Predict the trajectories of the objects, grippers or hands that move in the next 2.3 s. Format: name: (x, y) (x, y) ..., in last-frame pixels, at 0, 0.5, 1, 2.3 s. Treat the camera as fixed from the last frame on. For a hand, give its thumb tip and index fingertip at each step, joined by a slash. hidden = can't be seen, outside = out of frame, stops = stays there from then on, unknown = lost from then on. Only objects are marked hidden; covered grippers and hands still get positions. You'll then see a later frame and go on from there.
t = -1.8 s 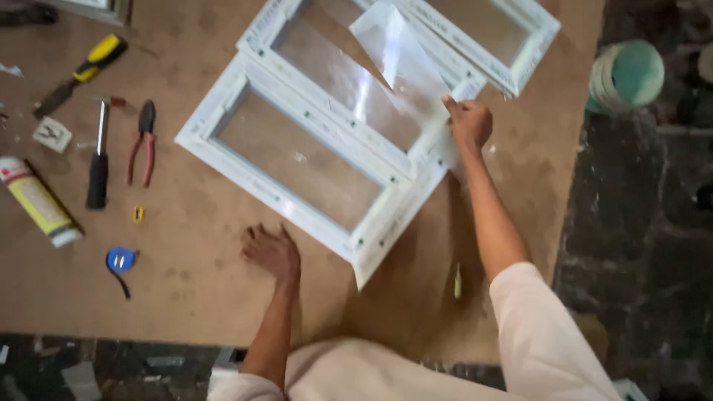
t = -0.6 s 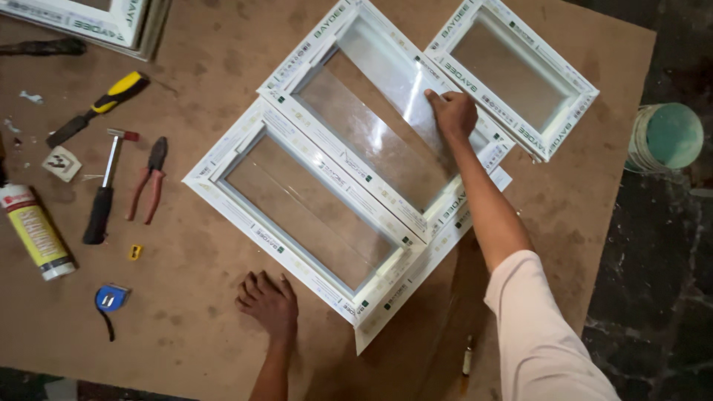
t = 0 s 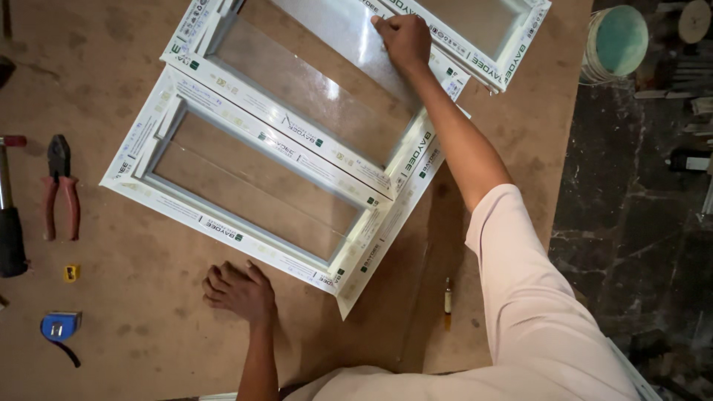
clear glass strip: (354, 39) (356, 39) (341, 35) (317, 63)
right hand: (371, 15)/(383, 41) (373, 12)/(383, 37) (369, 27)/(375, 25) (323, 35)/(315, 24)

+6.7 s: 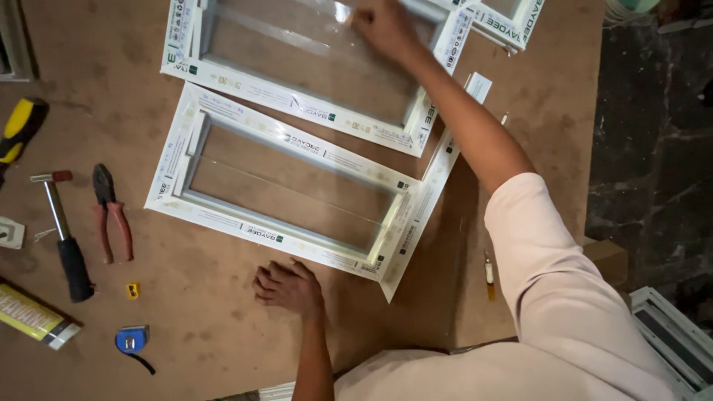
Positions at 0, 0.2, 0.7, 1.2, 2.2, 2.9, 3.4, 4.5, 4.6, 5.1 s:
clear glass strip: hidden (316, 30) outside (529, 278) (543, 308) (473, 282) (472, 269) stops
long white PVC profile strip: (432, 187) (432, 187) (432, 187) (443, 191) (430, 207) (430, 207) (437, 216) (480, 262) (480, 263) (469, 262)
glass cutter with amber handle: (489, 275) (489, 275) (489, 275) (489, 275) (489, 275) (489, 275) (518, 259) (458, 314) (458, 317) (469, 340)
left hand: (291, 258)/(272, 263) (291, 257)/(272, 261) (289, 252)/(265, 255) (393, 282)/(379, 271) (500, 272)/(496, 257) (405, 284)/(386, 268) (428, 282)/(398, 264) (470, 292)/(476, 254) (463, 295)/(473, 247) (451, 305)/(462, 251)

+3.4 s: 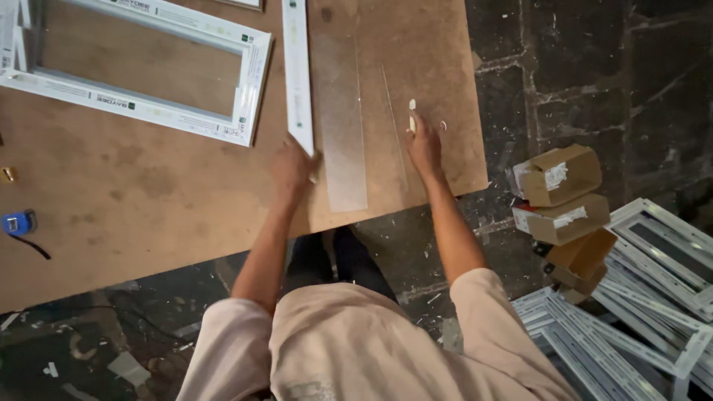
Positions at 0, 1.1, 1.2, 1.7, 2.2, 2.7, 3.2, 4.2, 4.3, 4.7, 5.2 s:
long white PVC profile strip: (297, 67) (355, 113) (357, 115) (349, 120) stops
glass cutter with amber handle: (412, 120) (369, 194) (370, 197) (393, 226) (396, 227) (381, 230) (365, 235) (365, 237) (366, 236) (365, 235) (360, 155)
left hand: (319, 154)/(287, 140) (367, 161)/(361, 115) (364, 168)/(363, 113) (354, 181)/(352, 120) (349, 185)/(348, 123) stops
right hand: (405, 125)/(413, 105) (354, 200)/(365, 188) (356, 203)/(367, 193) (393, 227)/(395, 213) (402, 223)/(396, 211) (382, 226)/(382, 214) (362, 231)/(367, 217) (363, 233)/(366, 215) (363, 233)/(366, 215) (363, 229)/(365, 212) (358, 148)/(361, 130)

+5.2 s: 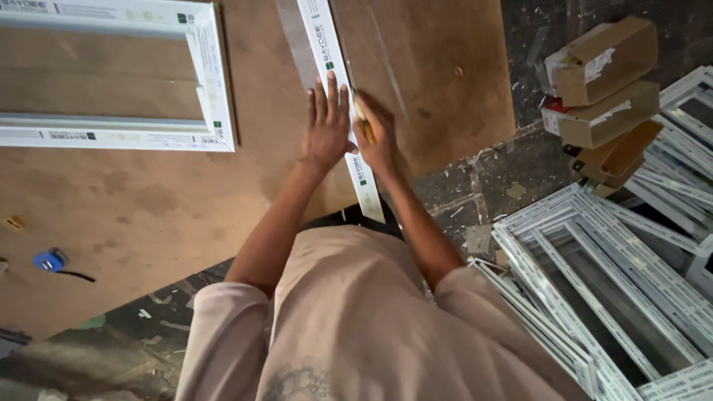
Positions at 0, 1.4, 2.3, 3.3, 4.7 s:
clear glass strip: (310, 78) (310, 78) (310, 78) (310, 78) (348, 141)
long white PVC profile strip: (336, 89) (347, 90) (347, 93) (334, 79) (275, 135)
glass cutter with amber handle: (362, 117) outside (328, 4) (387, 210) (399, 219)
left hand: (358, 150)/(341, 86) (360, 150)/(345, 84) (359, 151)/(345, 86) (358, 145)/(339, 81) (370, 211)/(363, 171)
right hand: (357, 116)/(357, 94) outside (332, 11)/outside (381, 209)/(381, 193) (405, 197)/(392, 197)

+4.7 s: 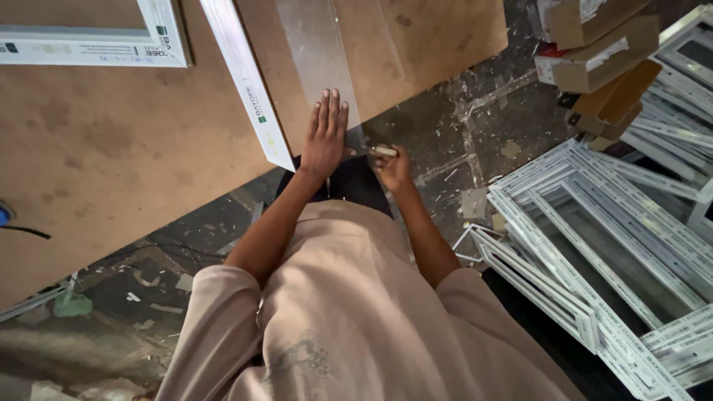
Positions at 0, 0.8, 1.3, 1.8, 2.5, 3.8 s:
clear glass strip: (321, 61) (319, 80) (322, 71) (323, 70) (281, 68) hidden
glass cutter with amber handle: (384, 151) (371, 55) stops
left hand: (354, 151)/(342, 101) (338, 154)/(338, 163) (332, 136)/(342, 137) (332, 135)/(343, 137) (271, 141)/(274, 137) (126, 208)/(127, 207)
right hand: (392, 137)/(377, 138) (382, 103)/(376, 101) (356, 133)/(356, 133) (355, 133)/(355, 133) (345, 114)/(337, 112) outside

